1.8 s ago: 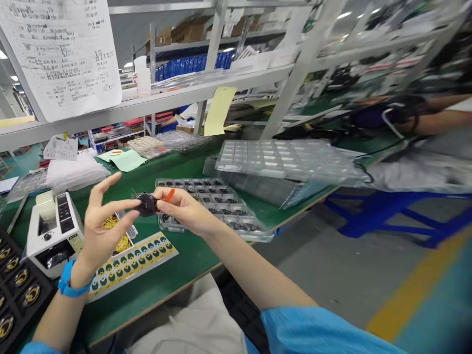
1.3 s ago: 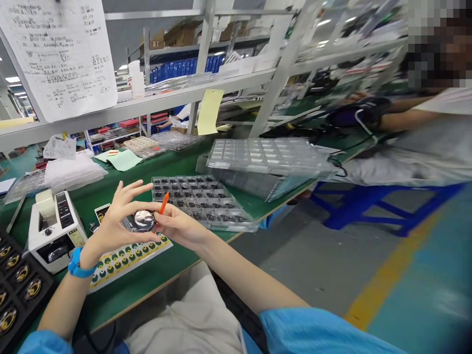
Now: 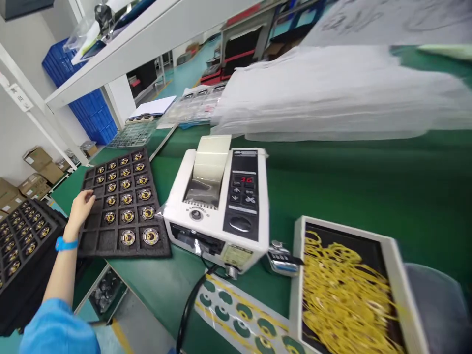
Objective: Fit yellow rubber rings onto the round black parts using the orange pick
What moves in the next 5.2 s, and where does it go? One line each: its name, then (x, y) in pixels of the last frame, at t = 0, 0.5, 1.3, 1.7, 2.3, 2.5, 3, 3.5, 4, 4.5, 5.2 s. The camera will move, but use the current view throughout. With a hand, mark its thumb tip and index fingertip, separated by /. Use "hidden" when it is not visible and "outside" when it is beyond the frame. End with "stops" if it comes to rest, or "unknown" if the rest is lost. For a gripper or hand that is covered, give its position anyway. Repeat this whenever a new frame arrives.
left hand: (97, 194)/(95, 192) (101, 177)/(98, 177) unknown

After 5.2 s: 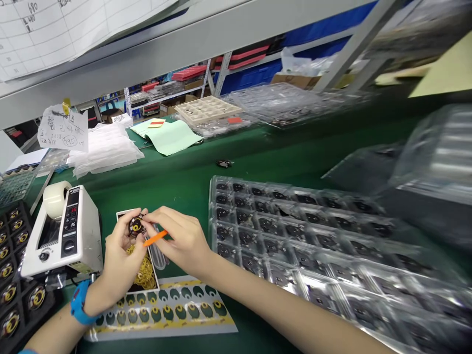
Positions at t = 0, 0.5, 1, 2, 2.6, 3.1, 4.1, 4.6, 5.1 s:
round black part with metal center: (136, 226) (133, 215) (97, 209) (130, 224) (134, 220) (137, 221) (135, 221) (132, 221) (127, 219)
orange pick: (156, 238) (171, 223) (144, 236) (231, 189) (168, 204) (166, 207) (153, 215) (152, 219) (162, 236)
black disc cover: hidden hidden hidden (220, 190) (138, 222) (138, 222) (137, 222) (134, 224) (128, 219)
left hand: (143, 235)/(142, 212) (134, 223)/(135, 204) (100, 214)/(96, 194) (127, 226)/(133, 210) (135, 227)/(136, 202) (139, 229)/(140, 204) (141, 224)/(137, 211) (135, 220)/(132, 214) (132, 221)/(131, 225)
right hand: (148, 221)/(143, 226) (152, 228)/(156, 234) (153, 234)/(145, 236) (211, 194)/(214, 195) (141, 217)/(149, 225) (143, 215)/(147, 225) (144, 215)/(143, 223) (144, 218)/(143, 216) (143, 219)/(140, 215)

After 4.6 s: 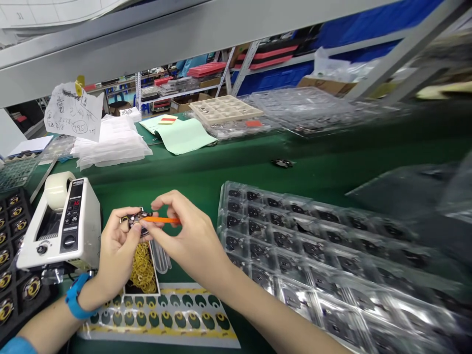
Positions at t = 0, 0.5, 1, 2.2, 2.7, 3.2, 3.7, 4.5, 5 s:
round black part with metal center: (139, 220) (133, 218) (138, 226) (133, 230) (130, 221) (137, 221) (161, 191) (146, 217) (147, 237)
orange pick: (162, 220) (176, 243) (175, 237) (177, 241) (173, 226) (162, 227) (206, 205) (177, 208) (176, 226)
black disc cover: (141, 224) (134, 218) (140, 228) (133, 230) (130, 221) (144, 207) (160, 192) (144, 217) (147, 237)
piece of clear tape: hidden hidden hidden hidden hidden hidden (58, 281) (106, 258) (139, 242)
left hand: (143, 220)/(140, 214) (138, 220)/(137, 224) (146, 224)/(143, 212) (143, 226)/(136, 226) (141, 221)/(136, 218) (132, 222)/(144, 212) (61, 281)/(83, 284) (96, 256)/(92, 285) (141, 237)/(130, 261)
right hand: (152, 218)/(151, 217) (153, 221)/(151, 217) (147, 218)/(143, 220) (148, 222)/(149, 231) (141, 213)/(158, 236) (137, 212)/(145, 233) (166, 197)/(167, 209) (155, 215)/(158, 227) (159, 229)/(168, 243)

